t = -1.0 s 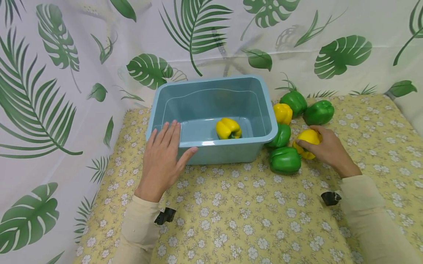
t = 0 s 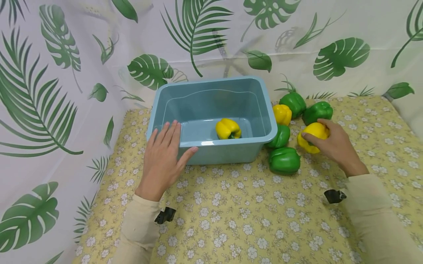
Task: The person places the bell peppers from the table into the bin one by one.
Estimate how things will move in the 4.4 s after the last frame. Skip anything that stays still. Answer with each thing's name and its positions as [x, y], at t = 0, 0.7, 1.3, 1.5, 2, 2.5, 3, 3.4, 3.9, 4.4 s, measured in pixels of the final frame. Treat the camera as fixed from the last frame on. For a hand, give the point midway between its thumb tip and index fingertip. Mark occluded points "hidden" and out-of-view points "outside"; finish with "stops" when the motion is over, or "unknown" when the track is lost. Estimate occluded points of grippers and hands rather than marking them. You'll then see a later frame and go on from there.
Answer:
yellow bell pepper: [313, 138] [314, 130] [311, 120] [310, 117] [306, 109] [302, 104] [297, 102] [294, 101] [289, 101] [282, 103]
right hand: [309, 126] [310, 119] [307, 110] [307, 107] [304, 100] [299, 96] [296, 96] [294, 95] [288, 96] [281, 97]

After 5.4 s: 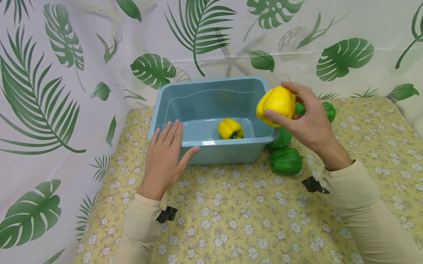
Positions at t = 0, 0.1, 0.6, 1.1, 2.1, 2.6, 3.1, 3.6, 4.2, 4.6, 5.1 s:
yellow bell pepper: [276, 106] [275, 106] [271, 108] [268, 109] [266, 110] [241, 125] stops
right hand: [276, 102] [275, 102] [270, 104] [267, 106] [264, 108] [268, 103] [273, 101] [280, 102] [287, 109] [287, 116] [286, 127]

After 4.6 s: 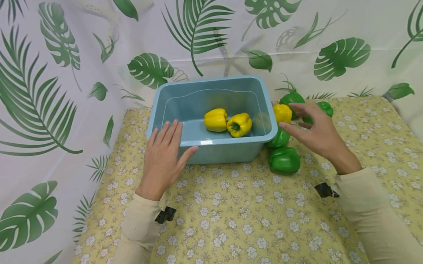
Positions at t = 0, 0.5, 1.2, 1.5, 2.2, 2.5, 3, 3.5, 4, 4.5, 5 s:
right hand: [285, 116] [284, 126] [283, 137] [282, 141] [282, 145] [281, 147] [281, 148] [279, 151] [279, 153] [278, 155] [277, 157]

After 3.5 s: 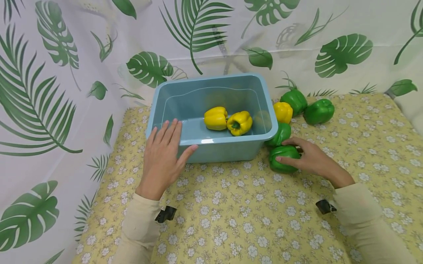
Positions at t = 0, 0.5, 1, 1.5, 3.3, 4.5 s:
green bell pepper: [285, 158] [285, 159] [285, 159] [284, 159] [290, 154] [303, 127]
right hand: [280, 149] [279, 151] [278, 153] [277, 155] [284, 151] [295, 127]

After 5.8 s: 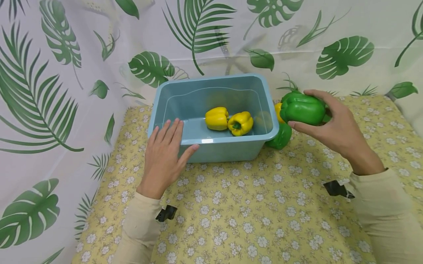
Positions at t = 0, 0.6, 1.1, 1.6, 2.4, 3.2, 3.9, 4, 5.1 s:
green bell pepper: [303, 109] [295, 106] [286, 105] [280, 105] [273, 108] [269, 109] [267, 109] [264, 109] [218, 134]
right hand: [297, 109] [289, 106] [282, 106] [276, 106] [270, 109] [266, 109] [264, 109] [265, 108] [280, 99]

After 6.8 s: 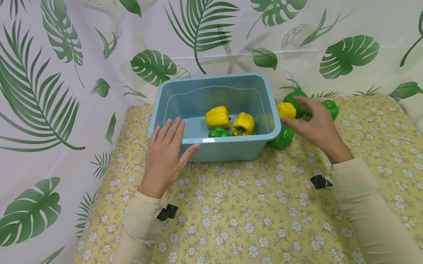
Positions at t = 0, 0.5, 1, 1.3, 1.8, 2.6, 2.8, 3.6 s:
right hand: [288, 110] [286, 116] [284, 121] [283, 124] [281, 127] [279, 130] stops

